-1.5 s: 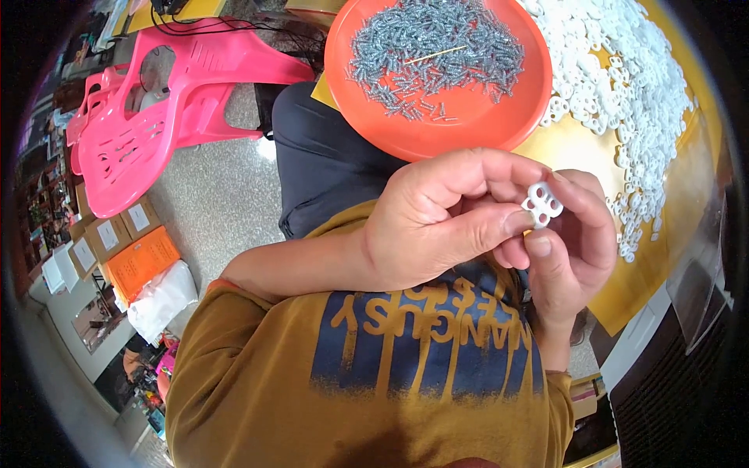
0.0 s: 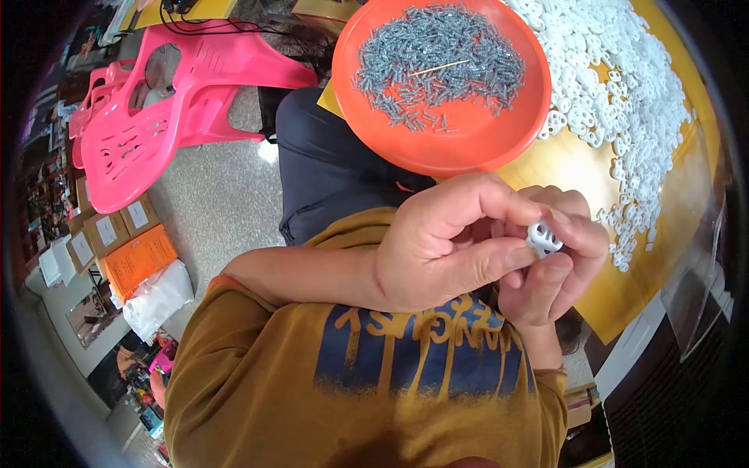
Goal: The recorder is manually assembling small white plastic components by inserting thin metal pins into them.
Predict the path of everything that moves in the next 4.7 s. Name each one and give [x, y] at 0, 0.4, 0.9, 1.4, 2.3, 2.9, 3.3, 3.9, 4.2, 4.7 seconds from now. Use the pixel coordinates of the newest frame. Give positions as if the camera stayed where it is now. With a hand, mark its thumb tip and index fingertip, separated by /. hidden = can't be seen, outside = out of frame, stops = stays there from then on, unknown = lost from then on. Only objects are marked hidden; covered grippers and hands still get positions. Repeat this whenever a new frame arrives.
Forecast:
white plastic cord lock assembly: [543, 239] [536, 240] [543, 222] hidden hidden hidden hidden hidden hidden hidden
small white two-hole plastic insert: hidden hidden hidden hidden hidden hidden [611, 229] [528, 192] [489, 173] [500, 188]
left hand: [510, 258]/[538, 218] [509, 259]/[533, 224] [518, 228]/[535, 202] unknown
right hand: [561, 277]/[555, 212] [557, 275]/[550, 224] [556, 264]/[549, 200] [581, 263]/[596, 251] [578, 270]/[591, 261] [585, 267]/[597, 256] [603, 238]/[615, 216] [538, 207]/[543, 189] [508, 202]/[513, 181] [493, 209]/[503, 189]

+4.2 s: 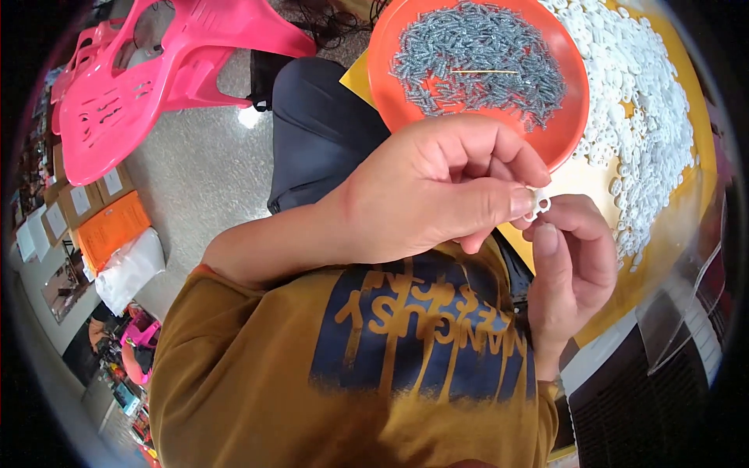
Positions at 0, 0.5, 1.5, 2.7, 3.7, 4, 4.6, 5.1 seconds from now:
small white two-hole plastic insert: [537, 205] [540, 219] [543, 249] [541, 248] [536, 251] [536, 255] [581, 319] [588, 326]
left hand: [523, 198]/[538, 190] [515, 223]/[544, 205] [498, 239]/[525, 240] [518, 257]/[526, 245] [533, 231]/[527, 256] [536, 225]/[524, 260] [532, 250]/[532, 259] [550, 267]/[548, 273]
right hand: [541, 229]/[549, 211] [525, 233]/[540, 218] [527, 249]/[549, 229] [524, 260]/[544, 243] [527, 263]/[549, 229] [526, 266]/[553, 237] [578, 324]/[586, 319] [584, 330]/[591, 328]

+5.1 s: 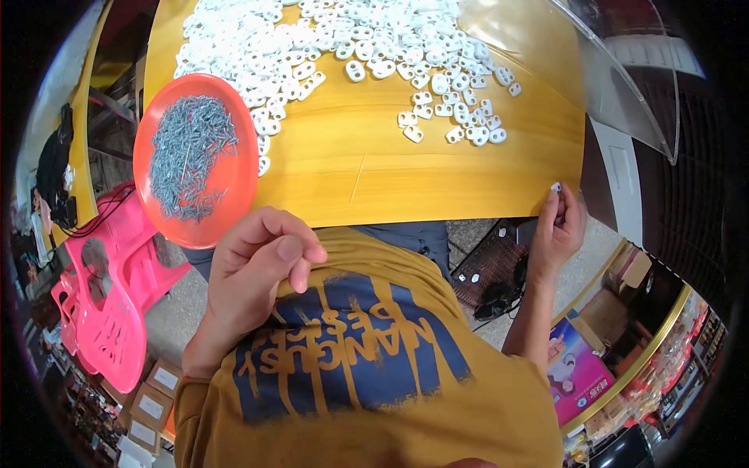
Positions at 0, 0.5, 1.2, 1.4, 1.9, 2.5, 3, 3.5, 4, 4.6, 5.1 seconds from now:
small white two-hole plastic insert: [413, 133] [413, 133] [413, 133] [413, 133] [416, 136] [357, 164] [296, 199] [174, 260] [181, 257] [176, 260] [174, 264]
left hand: [292, 238]/[308, 239] [309, 232]/[322, 236] [407, 157]/[412, 141] [392, 161]/[396, 139] [404, 159]/[407, 140] [417, 176]/[399, 162] [300, 209]/[295, 200] [185, 257]/[187, 251] [190, 257]/[190, 236] [183, 258]/[185, 236] [181, 263]/[182, 238]
right hand: [555, 196]/[562, 186] [540, 190]/[543, 174] [471, 188]/[468, 174] [468, 181]/[465, 168] [446, 202]/[453, 164] [453, 167]/[455, 142] [318, 191]/[317, 172] [233, 214]/[205, 193] [241, 221]/[224, 195] [244, 216]/[235, 208] [240, 213]/[233, 204]

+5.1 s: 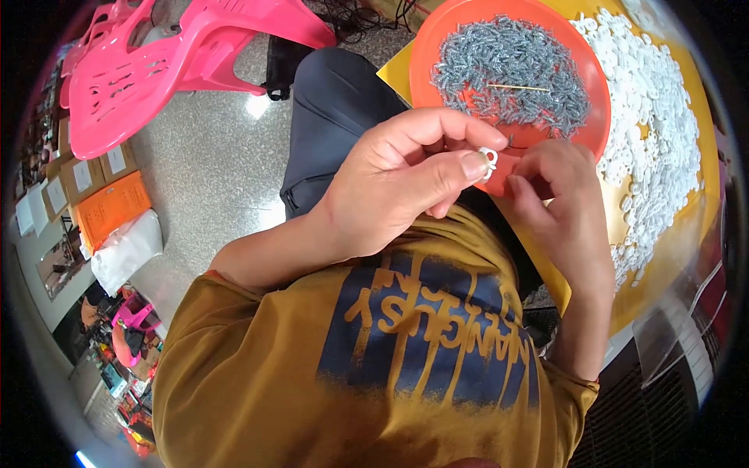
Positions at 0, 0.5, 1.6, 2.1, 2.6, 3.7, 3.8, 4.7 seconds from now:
small white two-hole plastic insert: [487, 163] hidden hidden [565, 266] [575, 246] [577, 241] [578, 241] [570, 238]
thin metal spring pin: hidden hidden hidden [575, 287] [588, 257] [581, 247] stops
left hand: [479, 165]/[495, 143] [527, 190]/[553, 178] [554, 230]/[545, 218] [552, 284]/[581, 257] [574, 252]/[579, 238] [559, 243]/[590, 227] [557, 242]/[589, 229] [556, 240]/[580, 225]
right hand: [525, 184]/[536, 178] [563, 191]/[591, 161] [558, 225]/[560, 211] [580, 294]/[575, 277] [594, 264]/[592, 251] [577, 255]/[587, 246] [578, 254]/[586, 245] [566, 254]/[583, 239]

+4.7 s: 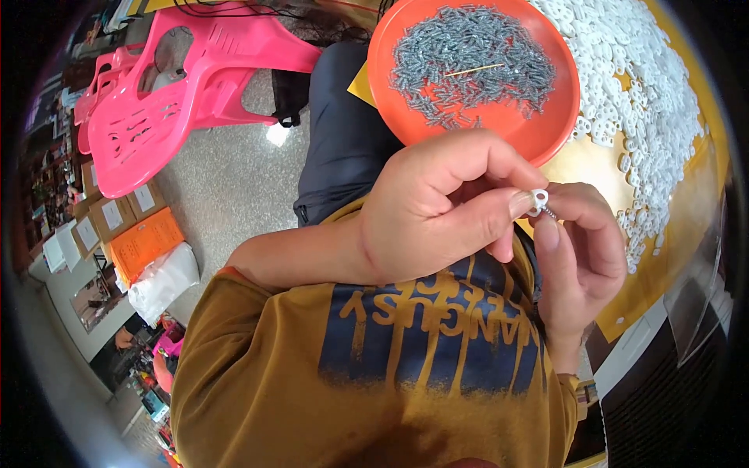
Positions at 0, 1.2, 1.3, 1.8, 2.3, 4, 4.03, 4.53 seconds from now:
small white two-hole plastic insert: [537, 201] [542, 223] [541, 224] [509, 174] [537, 187] [573, 170] [571, 170] [555, 162]
thin metal spring pin: [550, 213] [540, 231] [537, 222] [521, 183] [548, 196] [587, 178] [584, 177] [571, 169]
white oval plastic cord lock housing: hidden hidden hidden hidden hidden [595, 165] [593, 166] [580, 180]
left hand: [515, 204]/[539, 184] [509, 224]/[542, 206] [508, 224]/[540, 208] [497, 174]/[510, 160] [524, 183]/[537, 169] [560, 171]/[577, 154] [558, 170]/[574, 150] [538, 151]/[558, 131]
right hand: [539, 220]/[551, 199] [539, 234]/[553, 219] [539, 233]/[550, 221] [566, 227]/[578, 215] [637, 202]/[645, 188] [614, 174]/[595, 147] [613, 176]/[595, 149] [599, 189]/[586, 158]

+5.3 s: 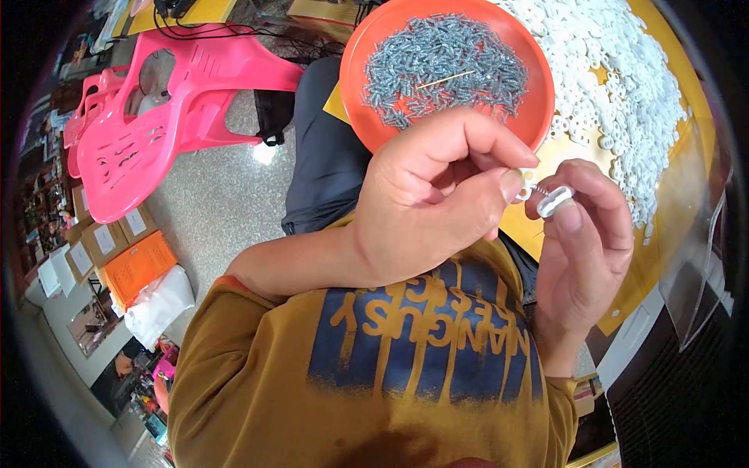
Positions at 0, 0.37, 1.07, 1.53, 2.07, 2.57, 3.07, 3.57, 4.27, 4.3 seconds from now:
small white two-hole plastic insert: [524, 185] [520, 192] [525, 195] [523, 193] [526, 195] [524, 205] [520, 214] [522, 222] [529, 233] [529, 232]
white oval plastic cord lock housing: [555, 201] [547, 201] [540, 193] [539, 192] [545, 194] [541, 199] [536, 207] [533, 214] [538, 226] [538, 226]
left hand: [508, 178]/[526, 163] [504, 190]/[522, 172] [508, 200]/[523, 177] [509, 198]/[522, 179] [508, 206]/[515, 174] [510, 219]/[535, 162] [496, 232]/[531, 170] [495, 237]/[529, 181] [505, 246]/[523, 206] [506, 246]/[523, 206]
right hand: [568, 214]/[568, 169] [553, 212]/[570, 168] [549, 209]/[565, 181] [531, 216]/[553, 171] [533, 220]/[559, 172] [538, 216]/[550, 171] [533, 235]/[544, 182] [521, 245]/[536, 187] [540, 260]/[542, 198] [539, 260]/[541, 199]

